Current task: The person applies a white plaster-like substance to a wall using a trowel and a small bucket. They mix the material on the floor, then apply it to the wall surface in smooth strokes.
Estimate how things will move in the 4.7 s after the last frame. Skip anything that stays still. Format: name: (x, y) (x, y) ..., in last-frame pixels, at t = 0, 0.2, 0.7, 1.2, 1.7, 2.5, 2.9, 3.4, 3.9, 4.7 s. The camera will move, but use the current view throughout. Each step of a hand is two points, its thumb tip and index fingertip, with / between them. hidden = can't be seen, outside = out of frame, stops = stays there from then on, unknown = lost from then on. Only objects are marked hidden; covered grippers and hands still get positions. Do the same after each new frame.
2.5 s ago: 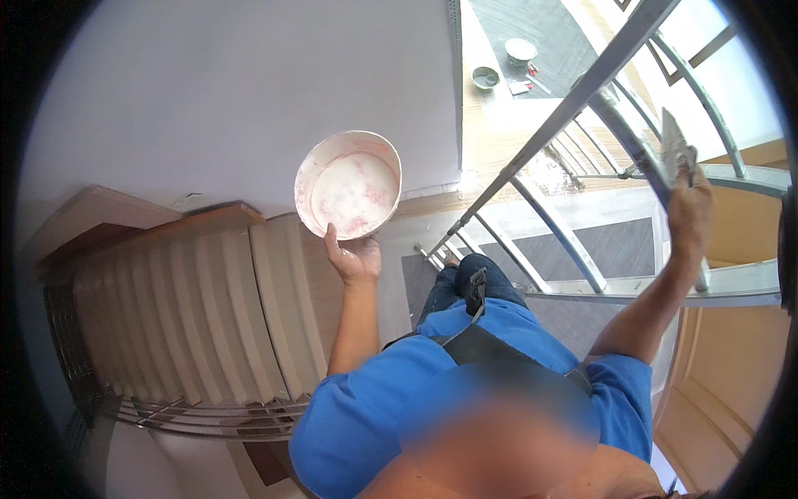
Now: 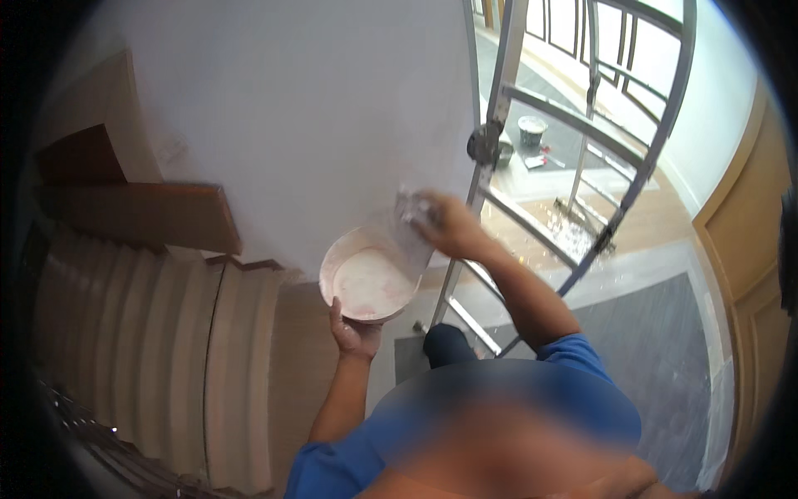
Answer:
pink plaster-stained plastic bowl: (369, 274) (374, 303) (363, 335) (323, 320) (311, 244) (413, 138) (427, 109) (379, 101) (354, 109) (354, 112)
wide plaster-covered trowel: (401, 225) (396, 299) (388, 329) (344, 312) (328, 241) (424, 145) (438, 116) (393, 100) (365, 105) (364, 105)
aluminium folding ladder: (561, 175) (561, 175) (544, 228) (546, 222) (573, 246) (579, 287) (592, 281) hidden hidden hidden
left hand: (330, 288)/(346, 268) (331, 325)/(350, 302) (324, 361)/(338, 336) (291, 344)/(302, 326) (281, 253)/(296, 248) (387, 132)/(404, 139) (399, 100)/(416, 106) (352, 105)/(364, 105) (337, 118)/(339, 118) (336, 123)/(340, 121)
right hand: (424, 186)/(425, 171) (398, 278)/(402, 272) (503, 304)/(511, 292) (527, 308)/(528, 306) (536, 323)/(539, 320) (487, 333)/(497, 336) (481, 217)/(488, 217) outside outside outside

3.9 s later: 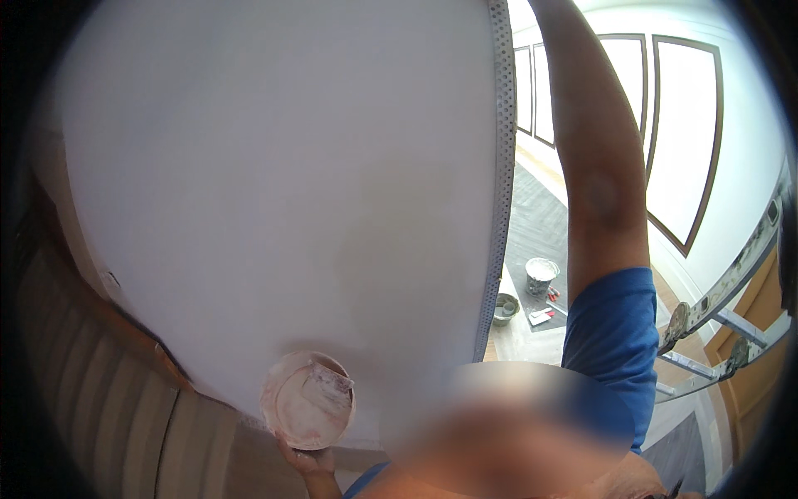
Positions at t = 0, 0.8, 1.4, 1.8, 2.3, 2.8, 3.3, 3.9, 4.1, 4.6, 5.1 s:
pink plaster-stained plastic bowl: (308, 400) (309, 400) (308, 397) (309, 397) (310, 399) (310, 399) (309, 404) (309, 407) (311, 408) (313, 413) (320, 416)
left hand: (276, 436)/(282, 411) (276, 435)/(286, 410) (278, 431)/(287, 409) (280, 431)/(290, 408) (280, 431)/(290, 410) (279, 433)/(289, 411) (281, 441)/(288, 417) (285, 448)/(287, 422) (289, 452)/(291, 426) (297, 459)/(295, 431) (304, 464)/(298, 432)

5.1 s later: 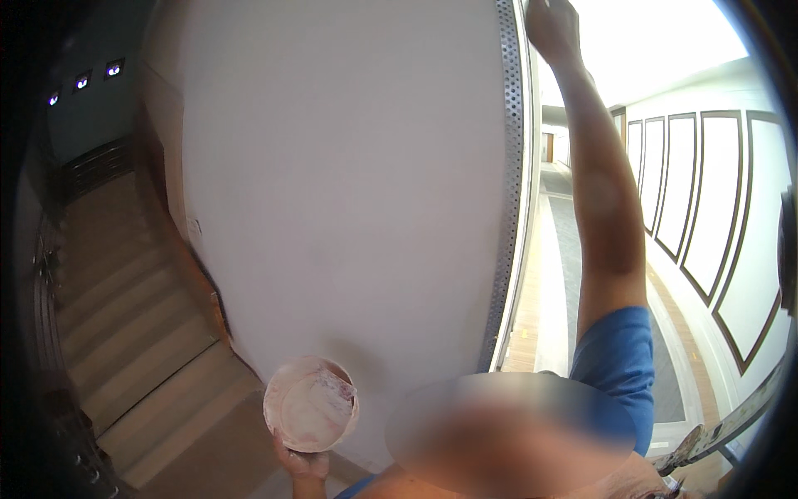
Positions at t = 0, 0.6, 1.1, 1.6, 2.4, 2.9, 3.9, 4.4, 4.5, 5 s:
pink plaster-stained plastic bowl: (311, 404) (308, 394) (288, 395) (250, 379) (250, 386) (272, 394) (310, 410) (340, 405) (346, 407) (354, 401)
wide plaster-covered trowel: (334, 390) (327, 376) (301, 370) hidden hidden hidden (331, 424) (348, 419) (352, 420) (369, 448)
left hand: (273, 432)/(286, 408) (265, 415)/(283, 386) (247, 424)/(261, 395) (212, 422)/(227, 387) (214, 429)/(233, 394) (232, 422)/(247, 392) (271, 391)/(299, 393) (303, 395)/(336, 393) (308, 399)/(341, 391) (323, 401)/(352, 383)
right hand: outside (568, 381)/(565, 372) (541, 419)/(542, 412) (519, 415)/(519, 409) (502, 413)/(502, 408) (510, 439)/(510, 439) (397, 445)/(406, 436) (359, 431)/(378, 414) (359, 429)/(382, 414) (366, 467)/(361, 450)

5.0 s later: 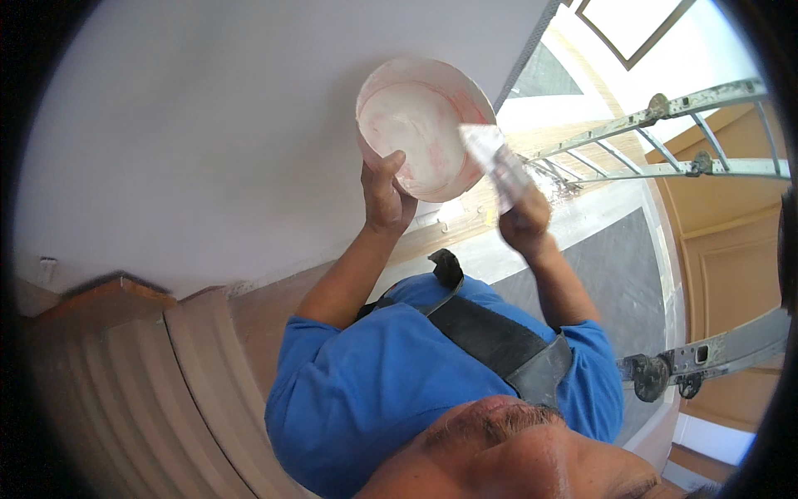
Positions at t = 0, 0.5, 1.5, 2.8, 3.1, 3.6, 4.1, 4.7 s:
pink plaster-stained plastic bowl: (425, 128) (429, 118) (457, 147) (420, 146) (382, 155) (326, 168) (313, 160) (344, 156)
wide plaster-covered trowel: (494, 160) (548, 183) (499, 145) (566, 55) hidden hidden hidden hidden
left hand: (399, 157)/(388, 119) (408, 148)/(393, 105) (425, 181)/(414, 130) (358, 149)/(370, 121) (321, 171)/(329, 136) (275, 207)/(274, 173) (262, 219)/(257, 179) (293, 214)/(286, 179)
right hand: (504, 183)/(494, 166) (550, 199)/(542, 176) (512, 136)/(501, 126) (586, 64)/(570, 47) unknown

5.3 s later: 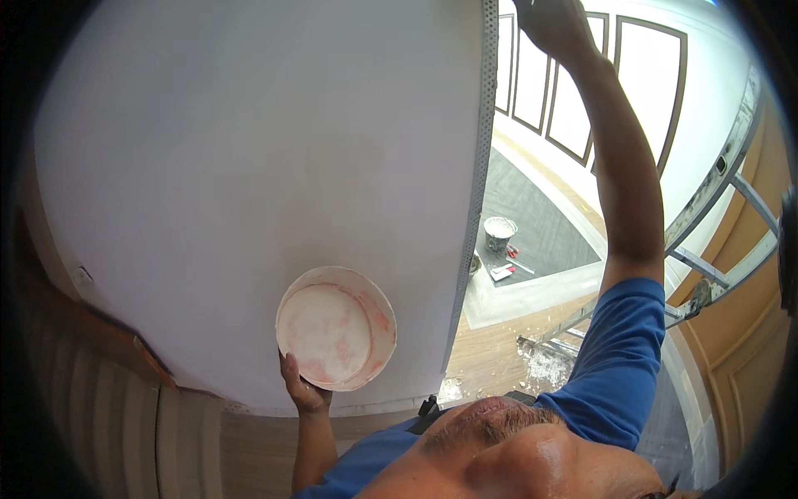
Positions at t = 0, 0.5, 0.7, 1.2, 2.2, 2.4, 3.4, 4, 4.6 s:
pink plaster-stained plastic bowl: (335, 328) (342, 326) (343, 326) (331, 329) (323, 339) (324, 339) (339, 319) (395, 305) (391, 298)
wide plaster-covered trowel: hidden hidden (521, 12) (520, 10) (520, 5) hidden hidden (562, 109) (575, 309)
left hand: (289, 358)/(294, 334) (293, 355)/(300, 332) (294, 355)/(302, 330) (283, 356)/(290, 335) (274, 367)/(283, 342) (275, 366)/(283, 342) (288, 345)/(297, 322) (340, 321)/(353, 296) (349, 313)/(347, 281)
right hand: outside outside/(510, 13) outside outside outside outside outside (571, 136)/(569, 119) (582, 320)/(583, 314)

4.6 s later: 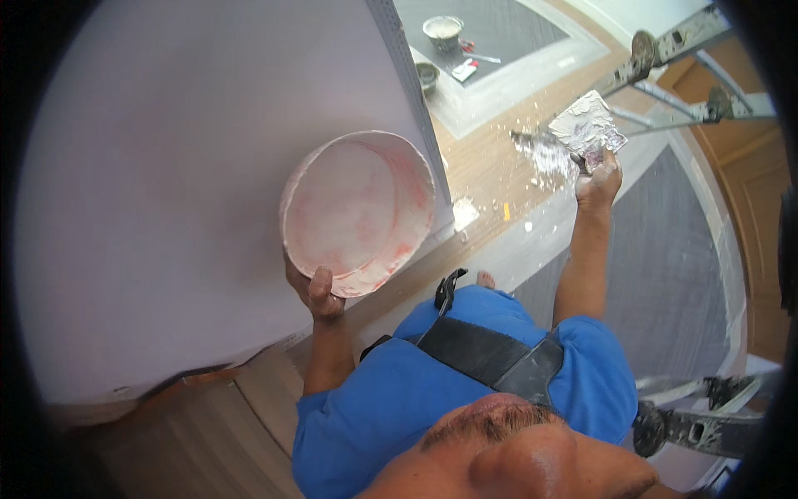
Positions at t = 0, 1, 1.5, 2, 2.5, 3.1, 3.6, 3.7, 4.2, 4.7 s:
pink plaster-stained plastic bowl: (358, 213) (486, 105) (490, 114) (431, 63) (395, 2) (433, 21) (465, 42) (479, 42) (496, 72) (493, 100)
wide plaster-covered trowel: (587, 128) (584, 134) (539, 13) outside outside outside outside outside (473, 23) (479, 75)
left hand: (320, 271)/(298, 222) (462, 118)/(443, 93) (463, 115)/(468, 116) (426, 73)/(424, 76) (396, 9)/(391, 17) (451, 18)/(438, 32) (487, 37)/(475, 52) (498, 37)/(488, 52) (512, 69)/(509, 79) (501, 107)/(498, 112)
right hand: (600, 142)/(599, 133) (587, 147)/(585, 143) (544, 21)/(538, 20) outside outside outside outside outside (474, 22)/(471, 26) (476, 73)/(475, 76)

